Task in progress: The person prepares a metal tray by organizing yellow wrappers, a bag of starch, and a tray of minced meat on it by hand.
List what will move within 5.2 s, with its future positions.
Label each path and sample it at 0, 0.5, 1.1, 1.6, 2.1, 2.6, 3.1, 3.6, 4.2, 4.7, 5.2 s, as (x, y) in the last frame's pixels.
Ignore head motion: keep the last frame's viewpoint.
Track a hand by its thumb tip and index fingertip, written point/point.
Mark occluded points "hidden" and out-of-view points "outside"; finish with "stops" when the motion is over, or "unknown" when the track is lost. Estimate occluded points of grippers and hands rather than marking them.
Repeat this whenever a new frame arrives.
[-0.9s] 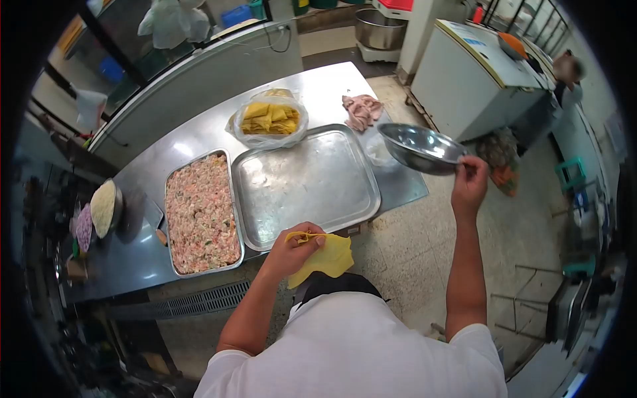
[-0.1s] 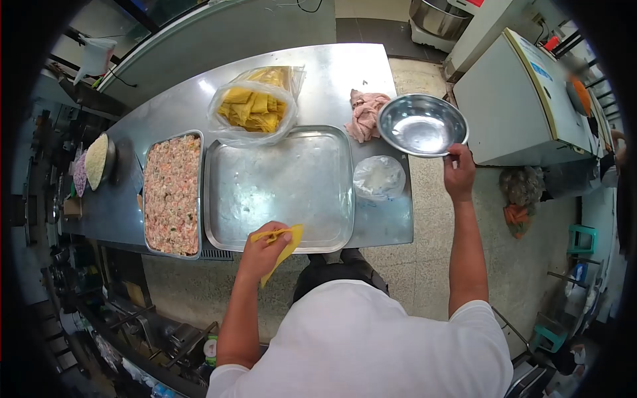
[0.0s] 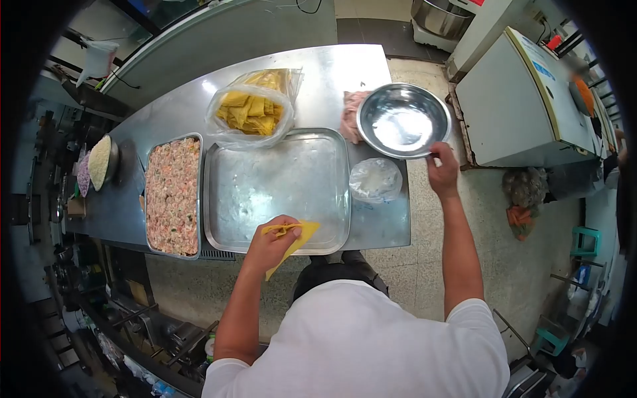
stainless steel bowl: (403, 120) (367, 113) stops
yellow wrapper sheet: (296, 240) (283, 243) (284, 218) (277, 208) (279, 223) (282, 218) (277, 235) (285, 197) (275, 164) (292, 196) (297, 190)
short yellow wrapper strip: hidden hidden hidden (343, 137) (375, 109) stops
long yellow wrapper strip: hidden hidden hidden hidden hidden hidden hidden (307, 174) (389, 122) stops
left hand: (298, 230)/(297, 229) (280, 230)/(280, 229) (247, 228)/(250, 221) (226, 200)/(244, 201) (252, 213)/(262, 213) (265, 221)/(270, 219) (269, 246)/(275, 240) (256, 179)/(267, 181) (252, 174)/(252, 166) (240, 226)/(246, 221) (269, 227)/(270, 204)
right hand: (430, 154)/(432, 148) (396, 149)/(393, 140) (244, 228)/(242, 220) (317, 157)/(319, 157) (267, 203)/(267, 197) (267, 228)/(273, 223) (259, 240)/(262, 239) (300, 153)/(303, 152) (282, 168)/(276, 157) (277, 229)/(273, 220) (280, 228)/(276, 216)

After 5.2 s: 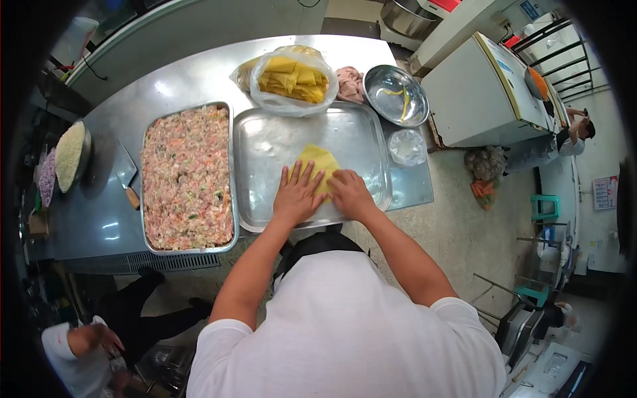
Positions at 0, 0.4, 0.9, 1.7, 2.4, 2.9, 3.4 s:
yellow wrapper sheet: (317, 167) (304, 174) stops
right hand: (335, 194)/(332, 181) (362, 172)/(359, 170) (323, 157)/(322, 153) (307, 102)/(314, 95) (290, 171)/(291, 165) (230, 250)/(223, 233) (227, 243)/(224, 240)

